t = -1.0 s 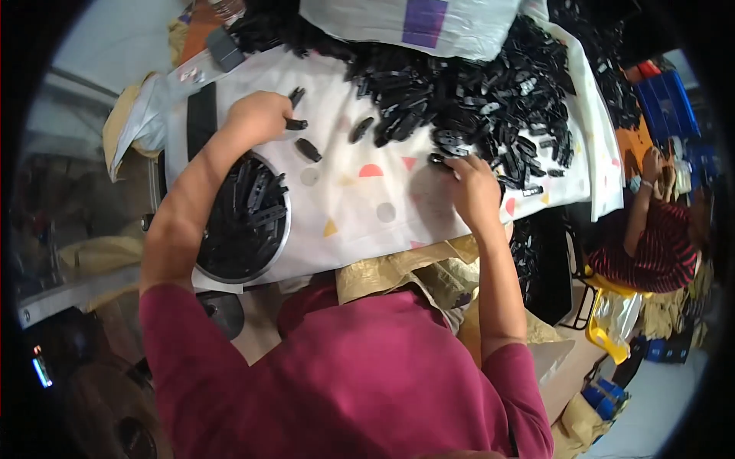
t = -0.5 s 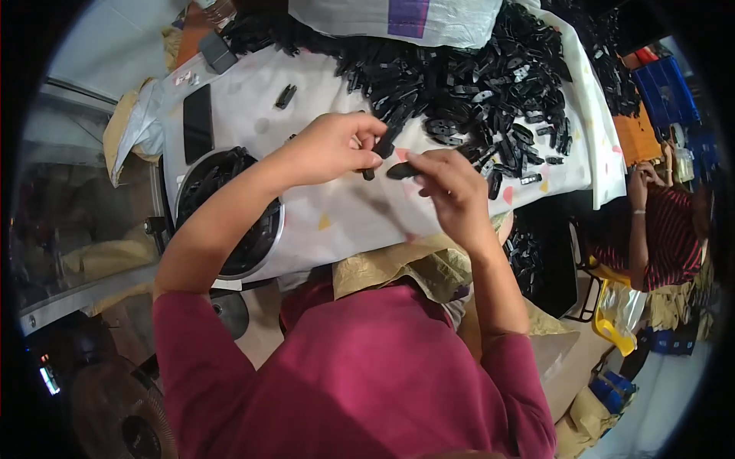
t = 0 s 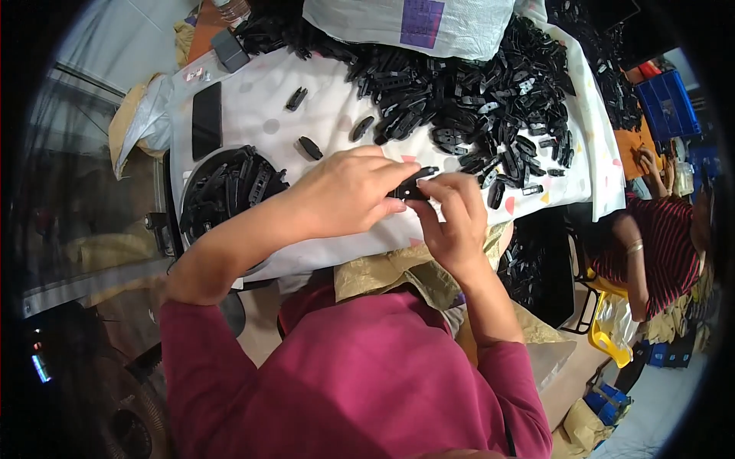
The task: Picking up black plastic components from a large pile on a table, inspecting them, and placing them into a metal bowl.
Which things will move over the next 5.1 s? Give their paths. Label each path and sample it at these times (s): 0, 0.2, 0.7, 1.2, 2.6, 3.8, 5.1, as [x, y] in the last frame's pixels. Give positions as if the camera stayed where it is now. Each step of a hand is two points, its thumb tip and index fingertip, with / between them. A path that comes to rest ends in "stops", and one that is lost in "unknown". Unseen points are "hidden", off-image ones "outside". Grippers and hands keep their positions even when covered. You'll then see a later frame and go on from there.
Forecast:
black plastic clip piece: [413, 179] [400, 195] hidden hidden hidden hidden hidden
black plastic oval piece: hidden hidden [443, 153] [454, 147] [408, 182] [429, 147] [427, 199]
bunch of black plastic pieces: hidden hidden [373, 82] [394, 83] [383, 176] [406, 144] [352, 196]
left hand: [399, 204]/[413, 171] [389, 211]/[401, 183] [373, 93]/[370, 84] [391, 91]/[391, 83] [395, 199]/[394, 174] [429, 126]/[435, 105] [393, 220]/[394, 177]
right hand: [418, 197]/[428, 174] [407, 207]/[413, 181] [450, 166]/[454, 154] [452, 163]/[462, 163] [405, 195]/[420, 177] [446, 154]/[447, 135] [439, 214]/[454, 196]

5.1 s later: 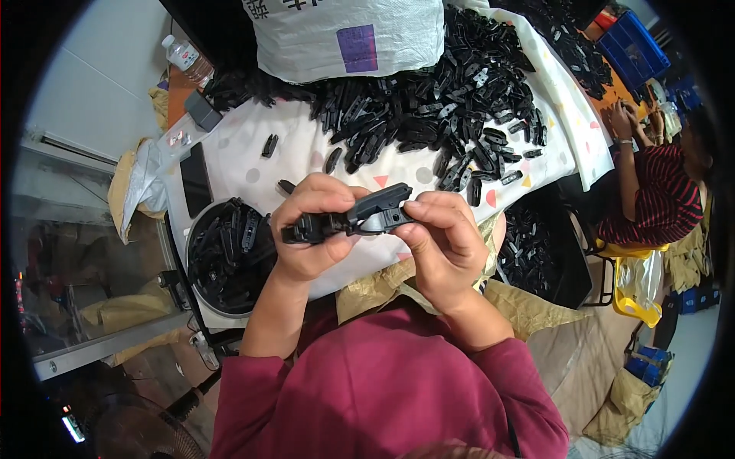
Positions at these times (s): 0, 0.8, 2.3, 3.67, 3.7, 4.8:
round metal bowl: [235, 257] [235, 257] [226, 261] [451, 286] [446, 284] [249, 236]
black plastic oval piece: [382, 215] [372, 195] hidden hidden hidden hidden
bunch of black plastic pieces: [315, 227] [311, 199] hidden hidden hidden hidden
tan woven sack: [388, 289] [388, 289] [388, 289] [388, 291] [385, 292] [415, 286]
left hand: [357, 241]/[346, 203] [368, 218]/[346, 170] [197, 289]/[192, 277] [400, 253]/[415, 244] [400, 251]/[414, 242] [211, 242]/[197, 222]
right hand: [399, 226]/[408, 206] [378, 209]/[394, 175] [289, 235]/[278, 215] [492, 289]/[488, 277] [491, 284]/[487, 274] [471, 173]/[487, 145]

